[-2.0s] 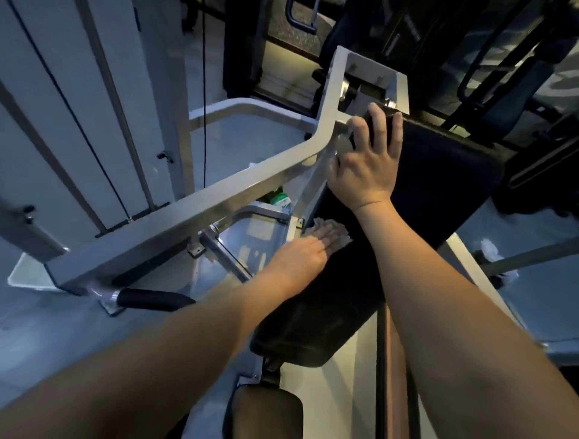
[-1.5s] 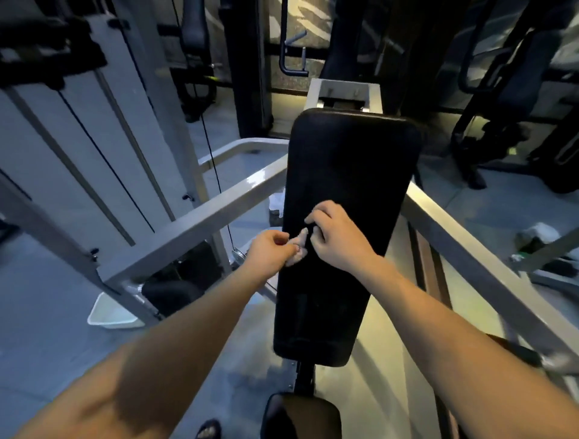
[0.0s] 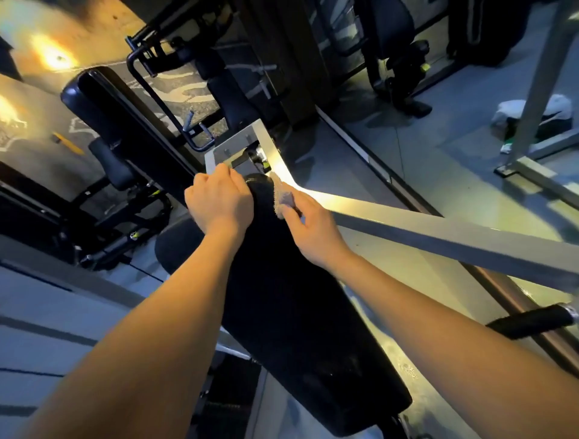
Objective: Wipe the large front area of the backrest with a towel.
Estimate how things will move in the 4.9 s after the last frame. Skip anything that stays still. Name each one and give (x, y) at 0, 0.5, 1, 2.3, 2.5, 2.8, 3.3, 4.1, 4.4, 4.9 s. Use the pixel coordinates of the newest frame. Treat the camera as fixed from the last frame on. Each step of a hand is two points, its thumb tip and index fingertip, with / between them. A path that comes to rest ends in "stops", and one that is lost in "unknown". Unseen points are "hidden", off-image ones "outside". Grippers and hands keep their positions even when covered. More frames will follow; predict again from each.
small grey towel: (281, 196) (287, 194) (314, 237) (316, 242) (341, 281) (332, 261) (358, 299) (379, 327) (349, 296) (355, 302)
left hand: (227, 170)/(231, 184) (225, 168)/(228, 181) (227, 169)/(228, 178) (252, 172)/(246, 169) (315, 220)/(306, 218) (306, 220)/(302, 222) (306, 219)/(299, 221) stops
right hand: (284, 208)/(279, 197) (293, 197)/(284, 198) (316, 238)/(304, 229) (321, 248)/(310, 241) (344, 293)/(339, 293) (332, 266)/(329, 273) (360, 310)/(351, 307) (376, 337)/(377, 331) (355, 305)/(346, 309) (358, 308)/(347, 308)

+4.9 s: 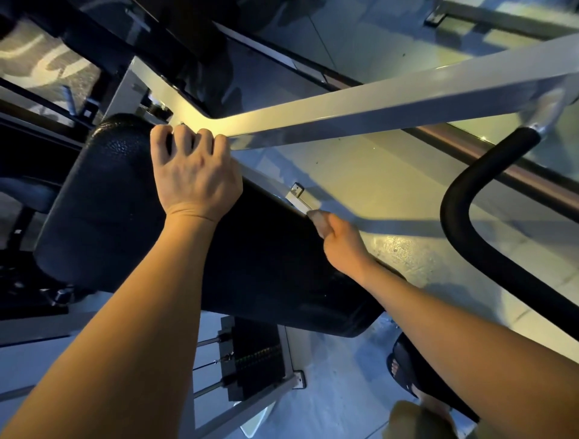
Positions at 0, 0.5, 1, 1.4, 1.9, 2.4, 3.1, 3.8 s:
small grey towel: (318, 220) (307, 209) (308, 215) (300, 220) (187, 183) (227, 251) (141, 215) (150, 265)
left hand: (216, 152)/(202, 159) (216, 150)/(203, 159) (213, 150)/(204, 157) (221, 154)/(211, 160) (173, 305)/(141, 277) (180, 309)/(128, 276) (191, 306)/(132, 271) (184, 314)/(133, 270)
right hand: (323, 225)/(312, 229) (312, 210)/(311, 222) (318, 223)/(308, 229) (301, 226)/(300, 216) (198, 195)/(193, 181) (246, 253)/(229, 249) (166, 217)/(143, 215) (169, 256)/(151, 264)

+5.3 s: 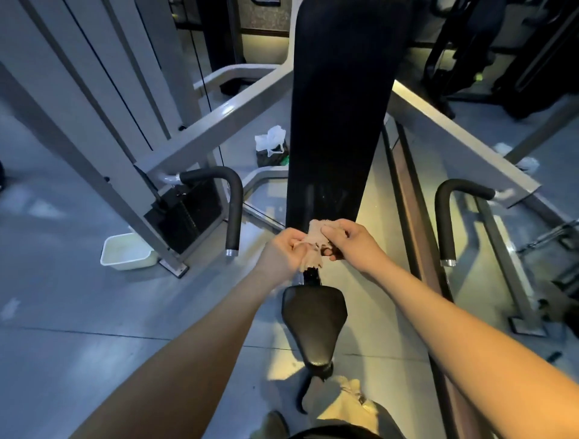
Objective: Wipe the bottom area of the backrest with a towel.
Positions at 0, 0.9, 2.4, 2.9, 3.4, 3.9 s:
small grey towel: (314, 243) (320, 282) (337, 228) (329, 188) (310, 179) (304, 207)
left hand: (307, 245)/(306, 241) (296, 258)/(298, 251) (296, 227)/(301, 230) (284, 204)/(285, 208) stops
right hand: (324, 227)/(320, 230) (353, 283)/(338, 266) (341, 220)/(342, 214) (331, 191)/(332, 181) (317, 181)/(313, 178) (312, 209)/(306, 208)

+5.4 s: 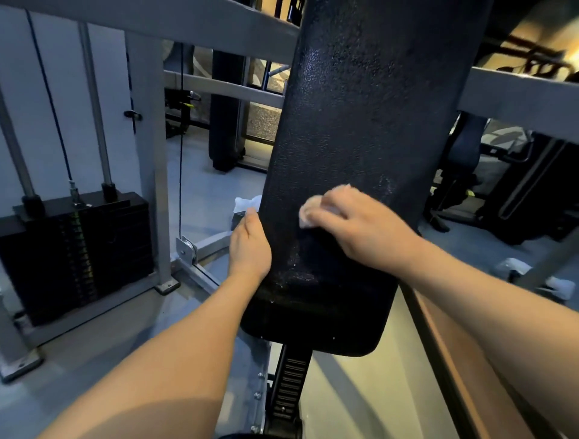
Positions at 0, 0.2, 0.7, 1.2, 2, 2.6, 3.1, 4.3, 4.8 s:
small grey towel: (310, 211) (353, 136) (368, 142) (374, 92) (383, 55) (364, 33) (405, 135) (356, 297) (383, 255)
left hand: (248, 208)/(255, 217) (248, 209)/(254, 217) (249, 209)/(261, 222) (248, 207)/(259, 221) (293, 164)/(302, 135) (307, 173)/(313, 156) (308, 172)/(313, 159) (345, 214)/(354, 153) (354, 234)/(370, 170)
right hand: (324, 212)/(314, 212) (371, 142)/(356, 134) (390, 153)/(375, 143) (388, 110)/(380, 101) (395, 73)/(385, 64) (381, 47)/(371, 39) (418, 147)/(404, 141) (374, 311)/(358, 302) (400, 275)/(384, 264)

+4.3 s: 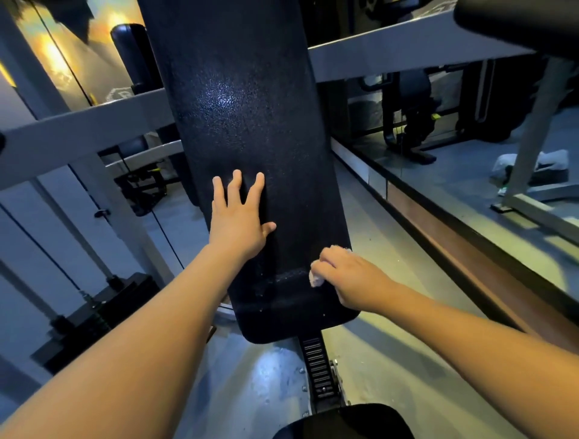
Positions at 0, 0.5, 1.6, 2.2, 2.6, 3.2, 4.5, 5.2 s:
small grey towel: (317, 275) (322, 233) (326, 140) (331, 141) (329, 120) (344, 187) (348, 226) (360, 280)
left hand: (274, 218)/(255, 170) (292, 228)/(275, 175) (296, 231)/(280, 179) (294, 230)/(278, 179) (295, 231)/(278, 180) (293, 231)/(277, 183) (311, 247)/(313, 199) (307, 246)/(311, 200)
right hand: (336, 279)/(318, 279) (344, 240)/(325, 239) (328, 145)/(323, 134) (335, 146)/(325, 139) (334, 123)/(332, 143) (348, 185)/(345, 208) (350, 235)/(343, 226) (359, 278)/(358, 265)

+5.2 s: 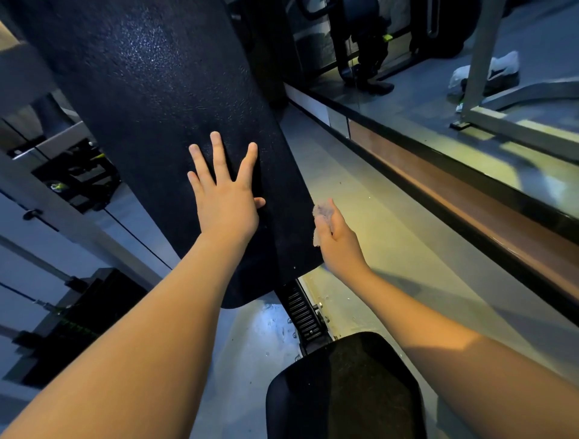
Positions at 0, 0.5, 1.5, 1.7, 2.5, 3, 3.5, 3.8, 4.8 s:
small grey towel: (321, 220) (307, 196) (325, 227) (324, 218) (317, 283) (285, 202) (304, 277) (295, 227) (280, 198)
left hand: (258, 196)/(248, 142) (257, 197)/(248, 141) (255, 196)/(248, 140) (255, 198)/(249, 143) (257, 196)/(248, 141) (206, 219)/(199, 171) stops
right hand: (319, 218)/(318, 206) (312, 186)/(310, 173) (325, 222)/(317, 234) (325, 209)/(310, 221) (326, 263)/(312, 265) (291, 207)/(284, 199) (307, 277)/(302, 273) (306, 214)/(306, 209) (296, 205)/(278, 193)

